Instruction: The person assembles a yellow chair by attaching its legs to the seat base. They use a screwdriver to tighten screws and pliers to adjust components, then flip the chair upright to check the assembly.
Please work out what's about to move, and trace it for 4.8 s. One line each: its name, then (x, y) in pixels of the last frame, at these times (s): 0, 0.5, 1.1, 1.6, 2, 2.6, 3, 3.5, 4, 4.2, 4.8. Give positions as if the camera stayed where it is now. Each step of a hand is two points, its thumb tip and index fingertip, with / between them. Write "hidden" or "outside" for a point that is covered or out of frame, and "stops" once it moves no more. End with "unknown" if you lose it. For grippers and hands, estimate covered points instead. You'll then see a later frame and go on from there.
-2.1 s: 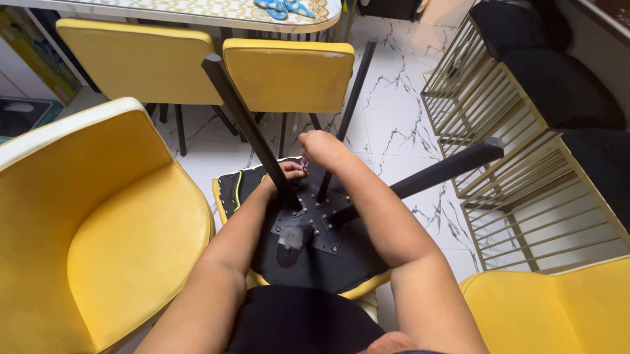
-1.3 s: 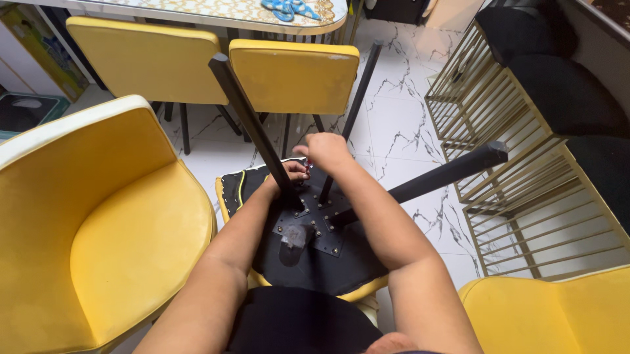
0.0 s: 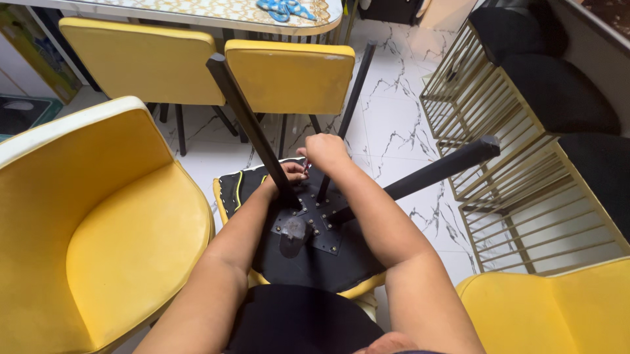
red-handled screwdriver: (306, 165) (304, 167) (303, 168) (303, 168) (306, 171) (297, 174) (335, 140) (448, 212) (368, 168) (363, 172) (362, 176)
left hand: (305, 177)/(305, 173) (305, 177)/(305, 174) (305, 177)/(306, 174) (305, 178)/(307, 174) (305, 179)/(306, 175) (305, 181)/(308, 177) (258, 154)/(258, 148) (343, 169)/(348, 162) (355, 188)/(357, 184) stops
right hand: (302, 155)/(314, 154) (296, 153)/(309, 147) (294, 156)/(307, 148) (304, 157)/(300, 153) (308, 167)/(312, 160) (300, 165)/(299, 159) (339, 150)/(341, 142) (454, 219)/(457, 215) (373, 157)/(377, 153) (380, 145)/(375, 153) (378, 140)/(373, 155)

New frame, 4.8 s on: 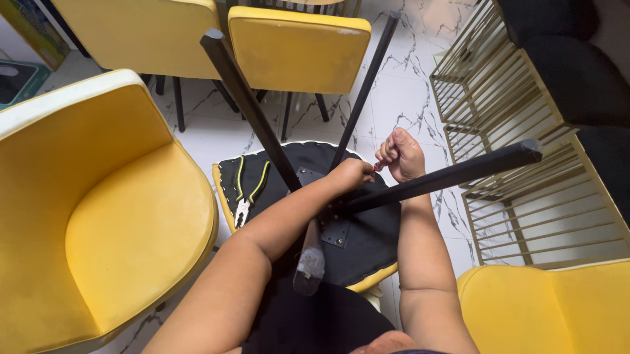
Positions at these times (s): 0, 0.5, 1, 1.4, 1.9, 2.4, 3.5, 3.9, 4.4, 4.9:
red-handled screwdriver: (378, 166) (373, 166) (374, 156) (377, 155) (381, 153) (380, 160) stops
left hand: (371, 180)/(372, 177) (373, 180)/(371, 176) (372, 169)/(376, 162) (377, 168)/(380, 159) (381, 161)/(380, 155) (383, 160)/(382, 154) (376, 164)/(385, 132) (378, 166)/(388, 135) (378, 164)/(384, 146) (378, 163)/(385, 157)
right hand: (401, 130)/(394, 145) (385, 131)/(383, 145) (383, 150)/(378, 140) (376, 148)/(382, 143) (376, 148)/(385, 142) (382, 146)/(390, 144) (385, 153)/(384, 143) (383, 153)/(385, 144) (389, 153)/(387, 145) (388, 156)/(386, 146)

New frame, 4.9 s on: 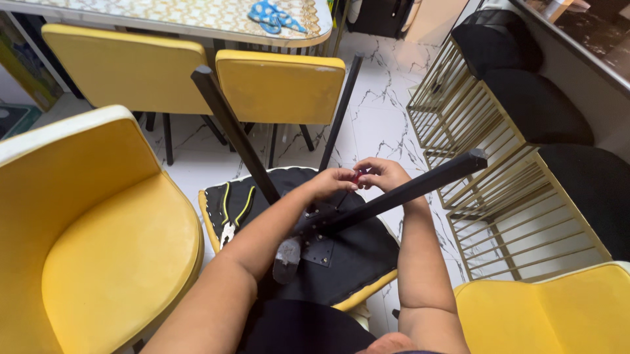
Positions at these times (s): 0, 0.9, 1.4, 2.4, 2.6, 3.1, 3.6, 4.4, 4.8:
left hand: (354, 187)/(360, 180) (354, 187)/(355, 180) (354, 187)/(356, 179) (354, 188)/(355, 180) (354, 187)/(359, 177) (353, 188)/(360, 174) (352, 188)/(356, 162) (354, 190)/(351, 178) (355, 186)/(361, 180)

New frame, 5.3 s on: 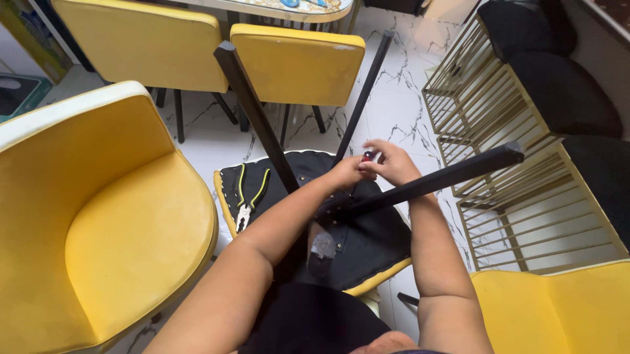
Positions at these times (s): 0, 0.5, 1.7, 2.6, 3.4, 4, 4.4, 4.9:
yellow and cream chair with black legs: (324, 221) (324, 221) (324, 221) (324, 221) (324, 221) (324, 221) (322, 228) (346, 224)
red-handled screwdriver: (366, 160) (369, 164) (363, 183) (381, 183) (401, 216) (405, 269) (408, 299) hidden
pliers with yellow and black handles: (248, 201) (248, 201) (248, 201) (243, 216) (183, 201) (146, 240) stops
left hand: (374, 175)/(375, 171) (379, 181)/(380, 180) (378, 188)/(376, 180) (278, 195)/(277, 193) (198, 197)/(187, 187) (212, 238)/(205, 200) (253, 245)/(257, 217) (269, 241)/(283, 216)
right hand: (364, 166)/(368, 153) (370, 167)/(370, 162) (368, 158)/(368, 169) (416, 148)/(410, 163) (388, 213)/(398, 218) (412, 241)/(418, 232) (395, 268)/(393, 272) (399, 271)/(401, 277)

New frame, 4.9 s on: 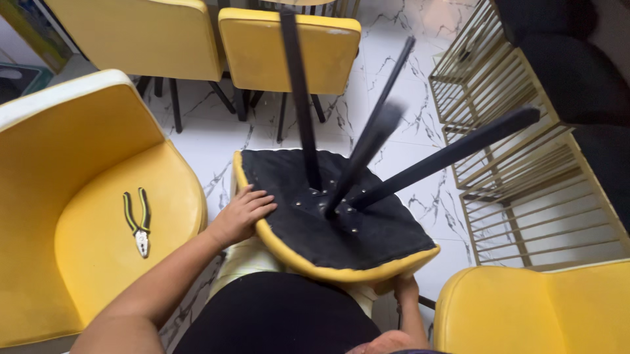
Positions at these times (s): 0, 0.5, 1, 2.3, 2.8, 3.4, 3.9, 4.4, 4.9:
yellow and cream chair with black legs: (330, 214) (353, 196) (363, 184) (432, 202) (415, 189) (407, 168) (410, 137) (419, 113) (423, 75)
red-handled screwdriver: hidden hidden hidden (599, 96) (490, 80) (447, 93) (462, 135) (478, 180) (472, 187)
left hand: (259, 230)/(273, 205) (291, 167)/(305, 156) (296, 174)/(302, 165) (343, 199)/(340, 191) (344, 196)/(344, 196) (345, 182)/(340, 182) (373, 208)/(372, 180) (393, 169)/(397, 147) (397, 109)/(399, 86)
right hand: (393, 265)/(395, 270) (403, 270)/(411, 271) (431, 237)/(441, 238) (503, 120)/(526, 107) (451, 100)/(456, 96) (405, 100)/(408, 99) (442, 197)/(440, 165) (440, 165)/(445, 138) (417, 116)/(437, 96)

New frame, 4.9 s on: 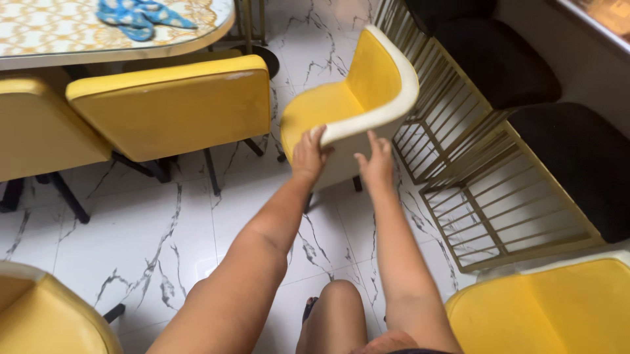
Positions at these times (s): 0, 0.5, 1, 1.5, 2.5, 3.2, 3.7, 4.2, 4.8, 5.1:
yellow and cream chair with black legs: (346, 108) (344, 131) stops
red-handled screwdriver: (442, 238) (437, 246) (479, 303) outside outside (536, 260) (517, 287) (496, 315) (336, 267) (303, 252)
yellow and cream chair with black legs: (543, 310) (543, 310) (543, 310) outside outside (444, 339) outside outside (253, 349) (224, 352)
left hand: (330, 151)/(324, 126) (321, 198)/(312, 164) (460, 310)/(456, 306) (387, 290)/(394, 276) (371, 309)/(366, 300) outside/(452, 288) outside/(436, 301) outside/(313, 300) (148, 334)/(180, 322) (136, 337)/(126, 318)
right hand: (356, 155)/(371, 128) (452, 212)/(457, 198) (517, 298)/(524, 284) outside outside (515, 255)/(517, 263) (470, 328)/(446, 321) (450, 285)/(434, 272) (316, 268)/(331, 253) (284, 258)/(299, 241)

